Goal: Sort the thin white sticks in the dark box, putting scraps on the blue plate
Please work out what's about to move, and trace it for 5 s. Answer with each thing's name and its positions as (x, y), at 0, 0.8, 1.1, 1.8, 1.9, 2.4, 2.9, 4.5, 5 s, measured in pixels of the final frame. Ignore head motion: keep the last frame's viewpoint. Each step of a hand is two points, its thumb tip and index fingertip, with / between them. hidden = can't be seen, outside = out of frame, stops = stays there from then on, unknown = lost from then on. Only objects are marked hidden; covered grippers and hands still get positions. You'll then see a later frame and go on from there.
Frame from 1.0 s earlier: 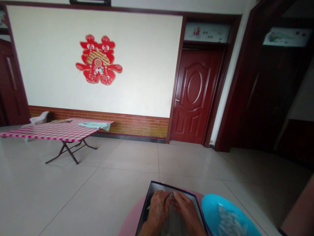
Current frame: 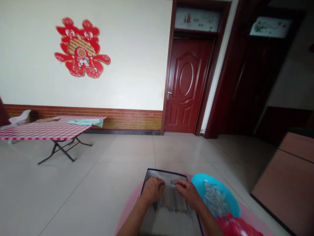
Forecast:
translucent pen-like stick: (169, 184) (165, 218) (173, 185) (161, 183) (163, 184) (166, 187) (166, 180) (165, 181) (166, 185)
small translucent white cap: hidden hidden hidden hidden hidden (207, 187) (169, 176) (167, 176) (166, 179)
left hand: (163, 187)/(166, 188) (164, 182)/(165, 188) (158, 174)/(159, 178) (167, 184)/(166, 180) (167, 185)/(167, 179) (168, 188)/(169, 182) (168, 183)/(169, 176) (168, 179)/(168, 191) (166, 182)/(170, 181)

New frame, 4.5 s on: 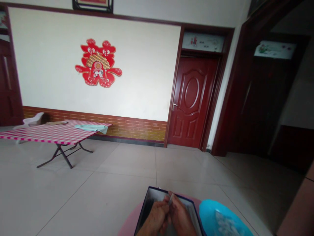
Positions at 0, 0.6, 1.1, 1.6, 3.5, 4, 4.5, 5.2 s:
left hand: (171, 202)/(171, 218) (169, 206)/(173, 204) (166, 214)/(169, 201) (172, 206)/(176, 208) (175, 207)/(174, 212) (174, 205)/(175, 211) (174, 205)/(173, 210) (173, 206)/(171, 223)
right hand: (171, 195)/(167, 199) (171, 198)/(167, 199) (172, 199)/(169, 199) (176, 196)/(171, 200) (173, 197)/(167, 197) (177, 194)/(172, 192) (175, 193)/(169, 197) unknown

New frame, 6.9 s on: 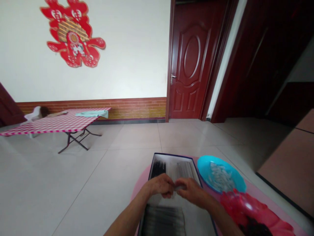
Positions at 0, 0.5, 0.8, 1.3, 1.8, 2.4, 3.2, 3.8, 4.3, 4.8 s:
translucent pen-like stick: (175, 188) (174, 203) hidden hidden hidden hidden hidden hidden hidden hidden
translucent pen-like stick: hidden hidden hidden hidden hidden hidden (164, 156) (160, 153) (159, 155) (157, 153)
left hand: (173, 192)/(175, 195) (168, 180)/(173, 183) (164, 159)/(168, 158) (161, 158)/(165, 157) (161, 158)/(164, 156) (162, 160)/(165, 157) (164, 159)/(165, 155) (160, 155)/(161, 152) (159, 155)/(159, 152) (158, 155)/(158, 151)
right hand: (180, 190)/(174, 189) (181, 205)/(174, 202) (176, 202)/(169, 204) (177, 186)/(171, 183) (176, 181)/(171, 182) (176, 175)/(171, 174) (175, 174)/(172, 174) (163, 181)/(159, 181) (163, 181)/(159, 180) (163, 176)/(159, 177)

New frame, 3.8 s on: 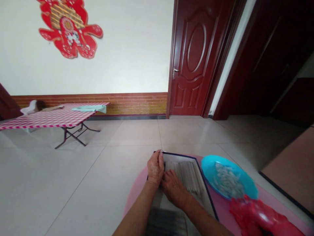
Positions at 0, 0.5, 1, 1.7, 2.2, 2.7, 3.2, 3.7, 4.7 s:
translucent pen-like stick: (160, 153) (159, 154) (157, 152) (169, 162) (169, 168) (175, 164) (174, 164) (170, 155) (169, 157)
thin black refill stick: hidden hidden (165, 166) (184, 159) (183, 162) (177, 162) hidden hidden hidden
left hand: (161, 154)/(161, 151) (158, 154)/(159, 151) (158, 155)/(158, 150) (171, 162)/(173, 159) (178, 167)/(181, 163) (175, 165)/(178, 162) (174, 163)/(177, 160) (167, 161)/(169, 154) (170, 162)/(171, 156)
right hand: (162, 183)/(158, 183) (163, 184)/(159, 182) (163, 178)/(158, 179) (205, 156)/(203, 157) (194, 156)/(192, 157) (181, 160)/(179, 160) (181, 160)/(177, 162) (177, 164)/(173, 155) (220, 174)/(217, 174)

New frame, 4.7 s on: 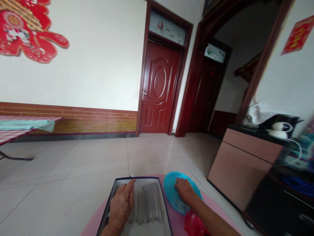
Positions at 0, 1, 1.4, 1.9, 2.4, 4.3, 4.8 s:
small translucent white cap: hidden (140, 180) (140, 180) (145, 177) hidden hidden hidden
small black plug: hidden hidden hidden hidden hidden (142, 172) (139, 179)
right hand: (178, 188)/(176, 189) (141, 180)/(141, 175) (142, 179)/(142, 176) (146, 176)/(146, 173) (195, 214)/(190, 216) (143, 172)/(142, 170) (140, 177)/(140, 176)

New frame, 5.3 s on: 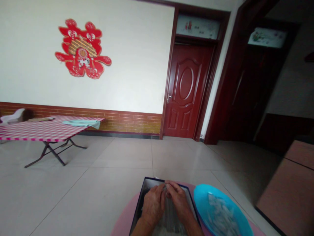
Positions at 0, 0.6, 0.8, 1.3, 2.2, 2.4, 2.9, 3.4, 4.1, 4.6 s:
left hand: (163, 190)/(166, 184) (162, 187)/(165, 186) (162, 187)/(166, 185) (164, 190)/(167, 191) (162, 190)/(166, 187) (163, 191)/(167, 191) (163, 192)/(167, 192) (163, 192)/(167, 192) stops
right hand: (167, 184)/(165, 182) (168, 184)/(165, 181) (168, 183)/(165, 183) (169, 183)/(167, 188) (170, 184)/(167, 186) (170, 185)/(168, 190) stops

